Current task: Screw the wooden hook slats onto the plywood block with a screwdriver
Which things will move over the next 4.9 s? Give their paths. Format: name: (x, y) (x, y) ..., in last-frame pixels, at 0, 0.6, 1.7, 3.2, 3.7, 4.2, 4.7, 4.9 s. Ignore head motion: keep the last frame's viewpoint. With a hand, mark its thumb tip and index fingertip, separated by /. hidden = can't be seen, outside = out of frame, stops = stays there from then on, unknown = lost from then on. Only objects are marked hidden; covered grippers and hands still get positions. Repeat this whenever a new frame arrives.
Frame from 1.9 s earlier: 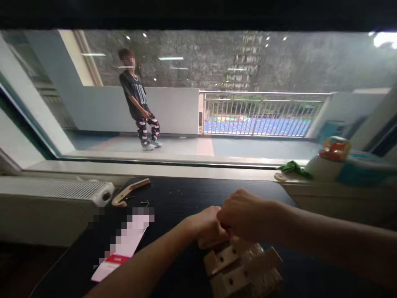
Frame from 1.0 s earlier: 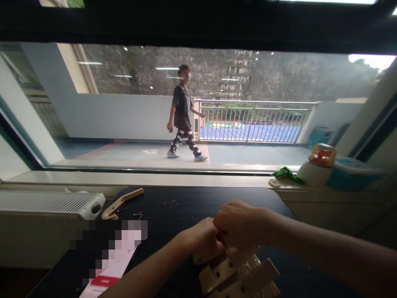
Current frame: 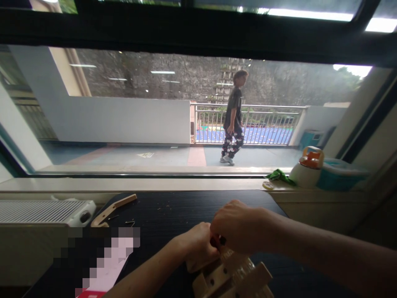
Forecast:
right hand: (228, 244)/(224, 245) (223, 247)/(224, 245) (224, 251)/(222, 245) (222, 248)/(222, 245) (224, 240)/(223, 250) (223, 247)/(223, 248) (229, 235)/(224, 239) (222, 242)/(224, 245)

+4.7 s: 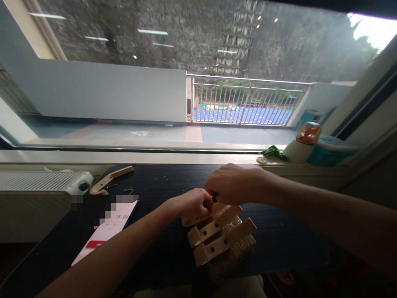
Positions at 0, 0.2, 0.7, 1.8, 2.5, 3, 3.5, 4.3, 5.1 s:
right hand: (221, 196)/(216, 200) (214, 202)/(216, 205) (222, 196)/(217, 196) (217, 198)/(218, 199) (213, 202)/(218, 205) (219, 204)/(215, 208) (211, 201)/(215, 202) (221, 201)/(215, 203) (219, 195)/(218, 203)

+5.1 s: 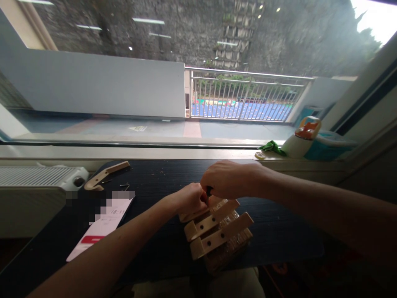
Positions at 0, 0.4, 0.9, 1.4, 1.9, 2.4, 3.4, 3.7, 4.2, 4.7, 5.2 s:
left hand: (203, 206)/(208, 207) (203, 206)/(208, 209) (200, 195)/(203, 197) (181, 221)/(183, 202) (184, 225)/(187, 208) (185, 223)/(189, 213) stops
right hand: (216, 189)/(215, 196) (217, 191)/(217, 194) (216, 193)/(215, 197) (214, 191)/(215, 192) (212, 191)/(213, 195) (215, 189)/(213, 191) (216, 185)/(215, 190) (214, 186)/(218, 191) (216, 184)/(213, 191) (208, 183)/(208, 186) (209, 184)/(208, 185)

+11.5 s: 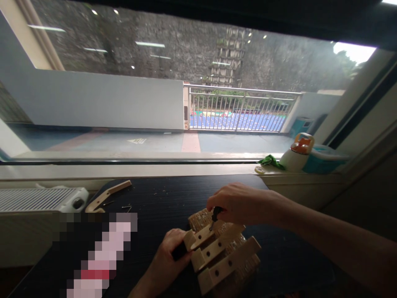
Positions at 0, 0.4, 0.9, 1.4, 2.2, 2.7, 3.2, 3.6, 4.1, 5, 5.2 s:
left hand: (194, 250)/(197, 240) (195, 250)/(197, 240) (195, 250)/(197, 240) (195, 250)/(197, 239) (193, 250)/(196, 238) (193, 250)/(196, 237) (192, 250)/(196, 238) (193, 250)/(196, 236) (193, 251)/(196, 238) (192, 251)/(194, 231) (169, 269)/(169, 260)

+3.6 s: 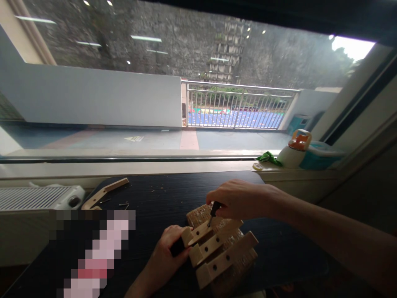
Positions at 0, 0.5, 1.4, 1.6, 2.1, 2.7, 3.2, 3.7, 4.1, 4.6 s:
small black-handled screwdriver: (214, 209) (212, 211) (215, 209) (216, 211) (218, 217) (211, 195) (208, 195) stops
left hand: (191, 246)/(194, 232) (191, 246)/(193, 234) (190, 247)/(192, 227) (167, 264)/(166, 256) (240, 284)/(236, 283) (177, 220)/(181, 204) (181, 230)/(190, 215) (185, 221)/(190, 216) (184, 214)/(188, 209) (186, 214)/(189, 214)
right hand: (220, 209)/(213, 210) (215, 210)/(213, 213) (219, 206)/(216, 210) (222, 212)/(214, 207) (221, 217)/(215, 216) (214, 194)/(211, 193) (208, 192)/(207, 191) (207, 192)/(198, 186) (206, 191)/(204, 190) (208, 192)/(203, 190)

